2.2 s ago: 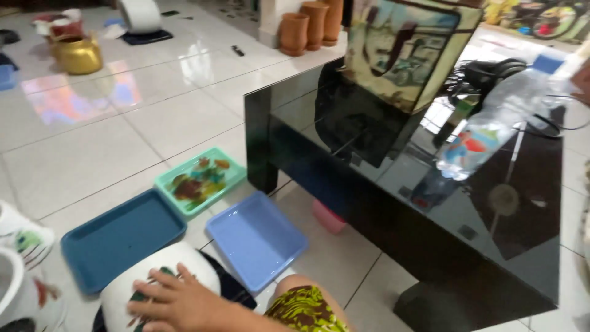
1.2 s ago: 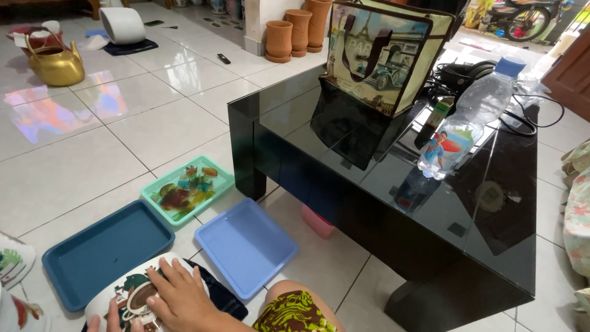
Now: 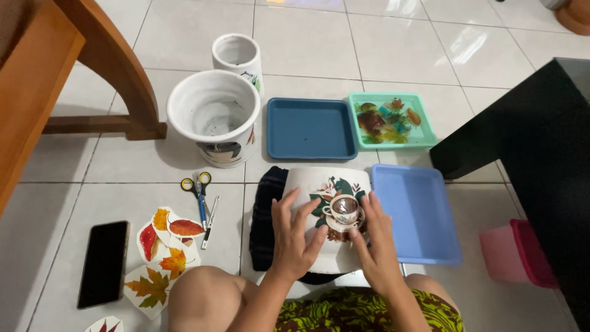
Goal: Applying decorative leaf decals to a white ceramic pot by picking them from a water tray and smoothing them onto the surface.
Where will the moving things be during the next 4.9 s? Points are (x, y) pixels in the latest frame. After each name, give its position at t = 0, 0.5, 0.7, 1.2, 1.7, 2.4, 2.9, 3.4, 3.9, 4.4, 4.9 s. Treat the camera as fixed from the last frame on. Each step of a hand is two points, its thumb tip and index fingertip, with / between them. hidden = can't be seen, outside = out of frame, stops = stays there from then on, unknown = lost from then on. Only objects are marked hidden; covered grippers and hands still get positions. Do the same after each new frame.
left hand: (327, 227)/(319, 201) (328, 219)/(319, 192) (328, 220)/(317, 191) (327, 221)/(326, 192) (326, 222)/(322, 191) (317, 218)/(315, 189) (331, 233)/(323, 198) (334, 246)/(324, 200) (329, 244)/(316, 204) (333, 234)/(326, 199) (335, 233)/(327, 197)
right hand: (352, 232)/(362, 199) (339, 204)/(328, 189) (341, 200)/(330, 184) (351, 205)/(340, 188) (350, 208)/(338, 194) (378, 207)/(370, 187) (334, 229)/(339, 196) (333, 244)/(345, 203) (383, 223)/(375, 193) (336, 224)/(333, 197) (332, 222)/(333, 194)

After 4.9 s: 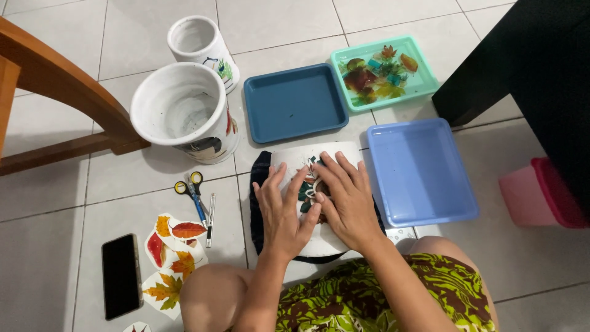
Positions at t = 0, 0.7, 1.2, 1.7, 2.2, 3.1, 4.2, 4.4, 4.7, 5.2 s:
white ceramic pot with coffee cup design: (315, 198) (328, 205) (326, 203) (324, 206) (322, 206) (326, 208) (327, 198) stops
left hand: (322, 205)/(308, 169) (308, 213)/(289, 179) (326, 221)/(302, 180) (324, 209)/(315, 178) (322, 208)/(319, 173) (318, 206)/(302, 172) (327, 215)/(287, 177) (316, 210)/(287, 178) (307, 205)/(287, 177) (306, 200)/(289, 178)
right hand: (316, 194)/(312, 164) (401, 184)/(394, 159) (351, 201)/(345, 170) (335, 204)/(328, 175) (329, 202)/(324, 174) (387, 192)/(373, 160) (350, 209)/(360, 171) (359, 202)/(364, 171) (357, 202)/(364, 170) (323, 218)/(354, 174)

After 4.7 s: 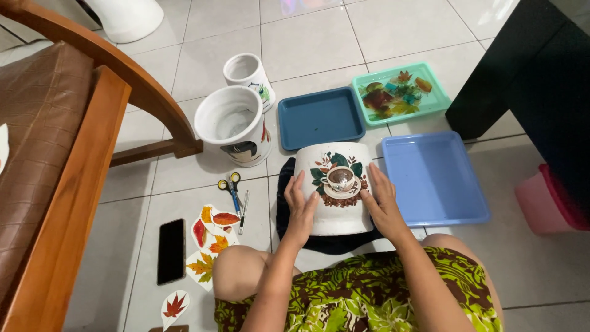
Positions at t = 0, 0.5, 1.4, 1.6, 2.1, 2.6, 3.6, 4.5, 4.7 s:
left hand: (318, 191)/(304, 171) (318, 187)/(306, 172) (319, 189)/(314, 173) (320, 191)/(314, 171) (324, 194)/(316, 171) (332, 204)/(314, 169) (331, 199)/(314, 167) (323, 194)/(310, 166) (319, 193)/(310, 167)
right hand: (363, 193)/(369, 165) (332, 204)/(358, 165) (347, 196)/(355, 170) (347, 196)/(356, 170) (333, 204)/(356, 169) (351, 201)/(364, 169) (343, 192)/(343, 168) (351, 192)/(359, 163) (354, 193)/(361, 163)

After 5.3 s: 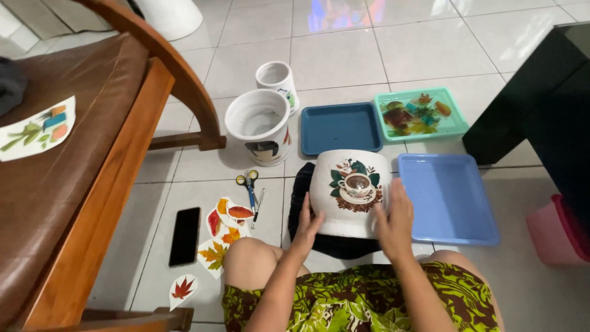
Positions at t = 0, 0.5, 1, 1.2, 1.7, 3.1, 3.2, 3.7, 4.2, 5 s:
white ceramic pot with coffee cup design: (349, 193) (346, 189) (345, 190) (344, 191) (343, 189) (351, 192) (349, 191) (351, 189) (346, 187) (331, 184)
left hand: (324, 212)/(307, 193) (324, 212)/(306, 193) (322, 211)/(305, 193) (322, 211)/(305, 193) (322, 209)/(304, 191) (330, 217)/(303, 197) (327, 216)/(305, 198) (330, 215)/(309, 201) (300, 207)/(301, 199) (283, 205)/(290, 208)
right hand: (375, 206)/(393, 179) (338, 196)/(347, 171) (353, 189)/(362, 164) (351, 181)/(356, 161) (352, 180)/(355, 162) (395, 207)/(395, 206) (388, 227)/(388, 227) (378, 236)/(383, 239) (375, 234)/(380, 236) (360, 226)/(359, 220)

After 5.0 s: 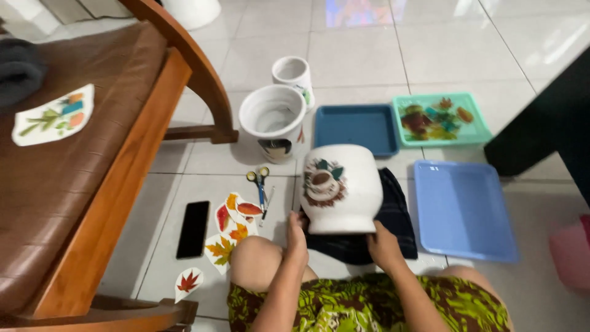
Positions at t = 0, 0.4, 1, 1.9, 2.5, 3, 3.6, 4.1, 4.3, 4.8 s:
white ceramic pot with coffee cup design: (341, 188) (346, 196) (371, 196) (376, 196) (379, 199) (376, 199) (371, 197) (371, 197) (365, 201) (365, 201)
left hand: (292, 207)/(298, 209) (367, 147)/(358, 146) (357, 149)/(356, 152) (212, 223)/(191, 228) (210, 220)/(189, 223) (359, 312)/(366, 302) (366, 319)/(361, 320) (361, 321)/(365, 323) (359, 316)/(357, 322) (277, 181)/(291, 179)
right hand: (368, 233)/(368, 227) (366, 243)/(366, 232) (397, 239)/(405, 231) (402, 237)/(413, 230) (406, 239)/(415, 231) (400, 241)/(415, 226) (393, 240)/(412, 217) (392, 245)/(411, 220) (399, 249)/(415, 219) (423, 238)/(421, 215)

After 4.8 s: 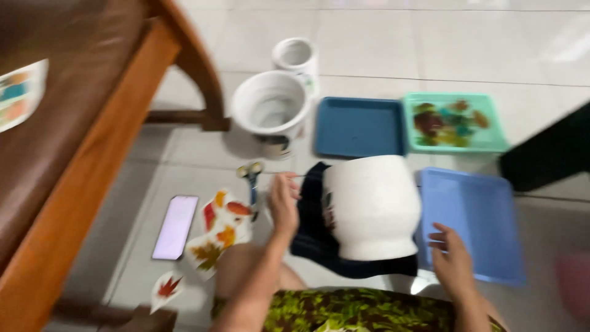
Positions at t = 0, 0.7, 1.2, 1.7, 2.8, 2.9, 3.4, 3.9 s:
yellow-green leaf decal: (452, 138) (452, 138) (452, 138) (467, 127) (470, 218) (469, 218) (472, 224) (484, 221)
left hand: (281, 180)/(297, 178) (316, 159)/(325, 169) (311, 159)/(320, 171) (315, 161)/(322, 170) (323, 167)/(327, 171) stops
right hand: (437, 252)/(435, 226) (457, 196)/(454, 193) (492, 130)/(494, 135) (481, 125)/(488, 131) (481, 223)/(485, 224) (478, 226)/(483, 218) (484, 227)/(506, 226) (499, 226)/(503, 234)

